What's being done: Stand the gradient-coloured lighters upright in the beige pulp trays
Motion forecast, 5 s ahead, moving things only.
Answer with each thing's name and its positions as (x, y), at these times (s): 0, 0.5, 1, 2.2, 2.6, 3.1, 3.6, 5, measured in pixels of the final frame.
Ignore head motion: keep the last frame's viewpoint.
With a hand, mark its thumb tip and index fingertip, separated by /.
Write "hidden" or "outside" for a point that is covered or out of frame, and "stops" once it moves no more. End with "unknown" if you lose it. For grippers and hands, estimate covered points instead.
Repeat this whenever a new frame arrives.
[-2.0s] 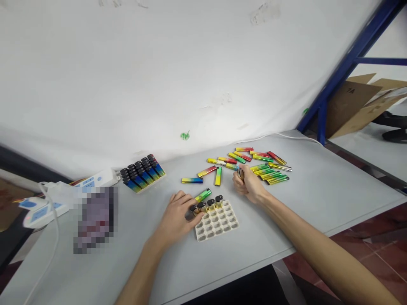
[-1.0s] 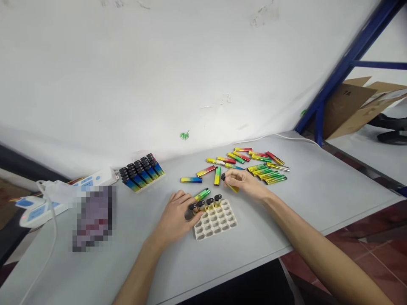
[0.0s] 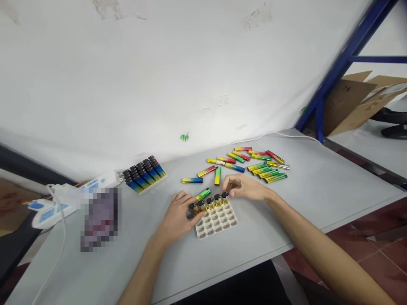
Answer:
beige pulp tray: (216, 219) (216, 218) (202, 230) (209, 227) (215, 224) stops
red-yellow gradient lighter: (207, 171) (207, 171) (207, 171) (242, 167) (236, 174) (241, 172) stops
left hand: (204, 212)/(200, 209) (203, 212)/(197, 212) (188, 225)/(183, 222) (199, 248)/(185, 223) (207, 242)/(193, 218) stops
right hand: (227, 195)/(225, 192) (229, 172)/(233, 179) (229, 176)/(231, 181) (241, 155)/(239, 159) (233, 161)/(229, 163) (238, 161)/(242, 177) (239, 158)/(235, 177) (240, 160)/(237, 173)

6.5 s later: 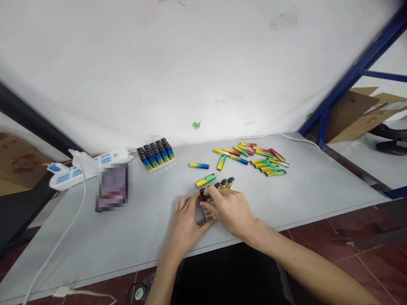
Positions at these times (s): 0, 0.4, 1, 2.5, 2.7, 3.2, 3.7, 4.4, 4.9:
red-yellow gradient lighter: (232, 152) (232, 152) (217, 157) (182, 165) (184, 165) (184, 163) (224, 182) (216, 193) (217, 192)
red-yellow gradient lighter: (249, 144) (249, 144) (249, 144) (249, 144) (249, 144) (249, 144) (249, 144) (246, 149) (240, 146)
left hand: (213, 218)/(203, 195) (213, 217)/(203, 192) (202, 165)/(201, 158) (184, 153)/(189, 161) (185, 153)/(189, 161) (185, 151)/(189, 159) (225, 182)/(228, 176) (217, 192)/(219, 186) (218, 192)/(222, 185)
right hand: (203, 203)/(205, 199) (237, 153)/(235, 153) (221, 157)/(220, 154) (246, 148)/(252, 143) (244, 147)/(249, 143) (243, 150)/(248, 148) (248, 149)/(250, 149) (252, 149)/(249, 148) (246, 143)/(245, 141)

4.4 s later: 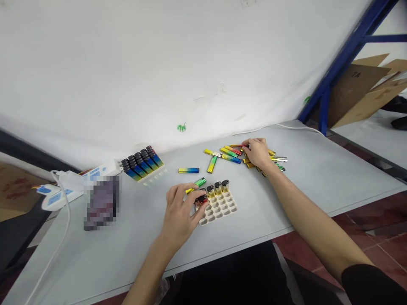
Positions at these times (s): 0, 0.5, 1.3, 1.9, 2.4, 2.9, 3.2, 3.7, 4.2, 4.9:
red-yellow gradient lighter: (239, 146) (228, 145) (214, 161) (205, 170) (175, 177) (164, 177) (164, 176) (167, 178) (165, 173) (212, 191)
red-yellow gradient lighter: (266, 149) (266, 149) (266, 149) (266, 149) (265, 149) (265, 149) (266, 146) (236, 150) (230, 152) (234, 152)
left hand: (202, 200)/(204, 194) (204, 200)/(207, 193) (203, 200)/(207, 194) (209, 171)/(210, 163) (178, 169)/(182, 173) (162, 165)/(171, 173) (161, 163)/(171, 169) (166, 164)/(172, 168) (161, 162)/(170, 166) (215, 191)/(217, 187)
right hand: (245, 146)/(242, 145) (234, 142)/(234, 139) (220, 156)/(221, 153) (214, 166)/(215, 161) (252, 143)/(253, 144) (263, 147)/(265, 148) (264, 144)/(266, 144) (236, 149)/(236, 148) (231, 153)/(230, 152) (231, 153)/(228, 151)

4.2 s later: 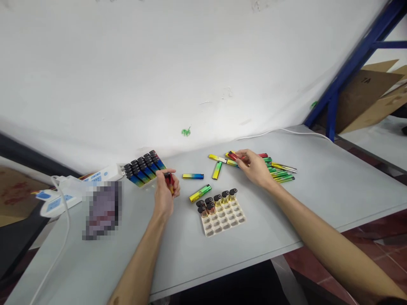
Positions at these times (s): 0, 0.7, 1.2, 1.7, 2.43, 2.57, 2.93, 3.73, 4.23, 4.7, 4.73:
red-yellow gradient lighter: (169, 180) (221, 202) (219, 206) stops
red-yellow gradient lighter: (236, 158) (241, 158) (239, 161) (238, 162) (219, 166) (198, 167) (173, 178) (175, 180) (172, 180) (181, 174) (184, 173)
red-yellow gradient lighter: (261, 156) (261, 156) (261, 156) (261, 156) (261, 156) (261, 156) (261, 156) (261, 156) (256, 156) (259, 148) (261, 146)
left hand: (165, 169)/(174, 173) (224, 202)/(227, 198) (222, 205)/(223, 203) (223, 205)/(223, 204) (217, 157)/(219, 162) (194, 154)/(196, 159) (168, 166)/(179, 179) (175, 169)/(179, 174) (169, 166)/(178, 172) (182, 169)/(183, 169) (185, 169)/(186, 169)
right hand: (237, 160)/(236, 158) (237, 160)/(234, 157) (235, 163)/(232, 160) (233, 165)/(231, 160) (224, 174)/(224, 168) (230, 165)/(227, 162) (256, 152)/(257, 149) (261, 152)/(264, 150) (258, 155)/(264, 156) (262, 148)/(264, 149) (263, 145)/(265, 147)

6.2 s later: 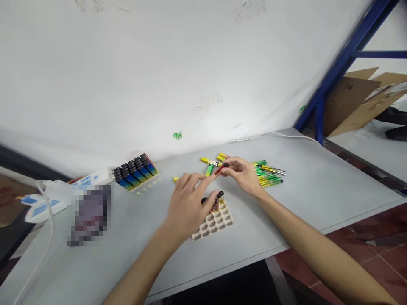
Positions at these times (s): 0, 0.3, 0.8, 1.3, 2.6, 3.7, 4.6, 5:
red-yellow gradient lighter: (219, 170) (209, 173) (169, 184) (165, 183) (205, 171) (222, 196) (228, 201) (226, 202)
green-yellow gradient lighter: (258, 163) (258, 163) (258, 163) (258, 163) (258, 163) (258, 163) (254, 162) (245, 150)
left hand: (215, 191)/(216, 177) (211, 176)/(210, 181) (165, 171)/(174, 187) (162, 170)/(172, 181) (204, 174)/(207, 170) (223, 202)/(223, 199) (229, 201)/(230, 198) (226, 202)/(226, 191)
right hand: (222, 170)/(223, 165) (224, 168)/(220, 166) (246, 148)/(243, 152) (245, 151)/(243, 154) (271, 141)/(266, 143) (253, 160)/(264, 160) (260, 162)/(260, 161) (251, 149)/(255, 143)

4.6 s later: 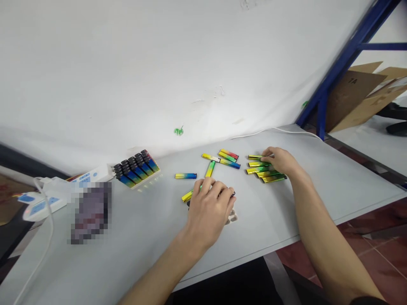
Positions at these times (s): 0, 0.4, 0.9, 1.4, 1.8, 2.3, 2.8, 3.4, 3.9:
green-yellow gradient lighter: (257, 158) (249, 145) (209, 176) (170, 177) (167, 179) (164, 180) (163, 178) (189, 229) (194, 220)
left hand: (234, 196)/(235, 193) (231, 197)/(230, 186) (214, 171)/(214, 175) (166, 165)/(173, 170) (167, 168)/(172, 172) (164, 167)/(170, 173) (161, 165)/(168, 168) (186, 229)/(190, 222) (189, 223)/(192, 218)
right hand: (263, 157)/(263, 156) (254, 143)/(258, 138) (222, 166)/(222, 163) (224, 164)/(224, 166) (224, 168)/(223, 170) (213, 182)/(205, 176) (216, 179)/(218, 176) (222, 174)/(221, 175) (221, 175)/(220, 174)

